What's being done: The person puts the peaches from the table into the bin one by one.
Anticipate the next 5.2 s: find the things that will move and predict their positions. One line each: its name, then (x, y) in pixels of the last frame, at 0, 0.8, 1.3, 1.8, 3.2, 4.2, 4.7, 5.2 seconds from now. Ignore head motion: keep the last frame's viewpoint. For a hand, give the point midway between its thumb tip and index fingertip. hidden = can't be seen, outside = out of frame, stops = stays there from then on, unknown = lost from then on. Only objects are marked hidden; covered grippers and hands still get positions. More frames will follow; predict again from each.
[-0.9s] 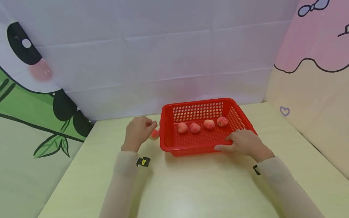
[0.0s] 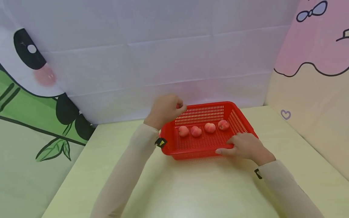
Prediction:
small red-pink peach: (178, 106) (190, 109) (190, 117) (189, 123) (183, 138) stops
left hand: (175, 110) (190, 115) (190, 122) (187, 129) (184, 138) (176, 107) (155, 113) (156, 130)

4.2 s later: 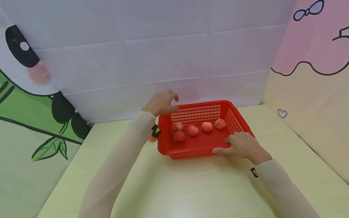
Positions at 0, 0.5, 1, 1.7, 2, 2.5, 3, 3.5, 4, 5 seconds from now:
small pink-yellow peach: (152, 138) (152, 138) (152, 138) (153, 135) (152, 136) (149, 133) (148, 128) (146, 122) (157, 103) (195, 111)
left hand: (172, 106) (152, 112) (152, 129) (153, 137) (152, 139) (149, 137) (143, 131) (143, 125) (155, 105) (192, 113)

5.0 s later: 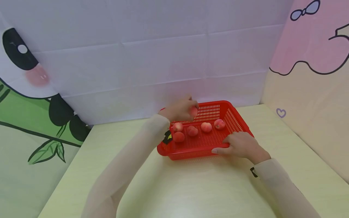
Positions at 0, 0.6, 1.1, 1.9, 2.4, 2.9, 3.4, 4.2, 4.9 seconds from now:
small pink-yellow peach: (193, 111) (193, 130) (192, 134) (192, 134) (192, 134) (197, 137) stops
left hand: (191, 114) (191, 132) (191, 134) (191, 134) (191, 133) (190, 128) (183, 110) (150, 116) (163, 134)

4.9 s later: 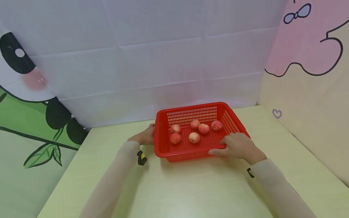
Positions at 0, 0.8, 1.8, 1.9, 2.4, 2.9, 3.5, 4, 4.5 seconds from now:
small pink peach: hidden hidden hidden hidden (155, 104) (170, 103) (180, 120) (179, 132) (178, 139)
left hand: (161, 135) (160, 137) (142, 127) (143, 124) (153, 106) (169, 104) (179, 122) (176, 135) (176, 141)

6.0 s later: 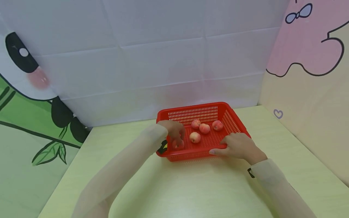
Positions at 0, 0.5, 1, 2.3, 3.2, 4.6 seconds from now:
left hand: (178, 143) (177, 144) (177, 144) (149, 109) (165, 131) (162, 132)

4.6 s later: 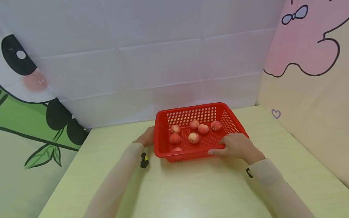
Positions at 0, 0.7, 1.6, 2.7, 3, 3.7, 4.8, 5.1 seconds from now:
left hand: (161, 132) (151, 135) (142, 129) (157, 111) (163, 109) (176, 112) (192, 123) (197, 124)

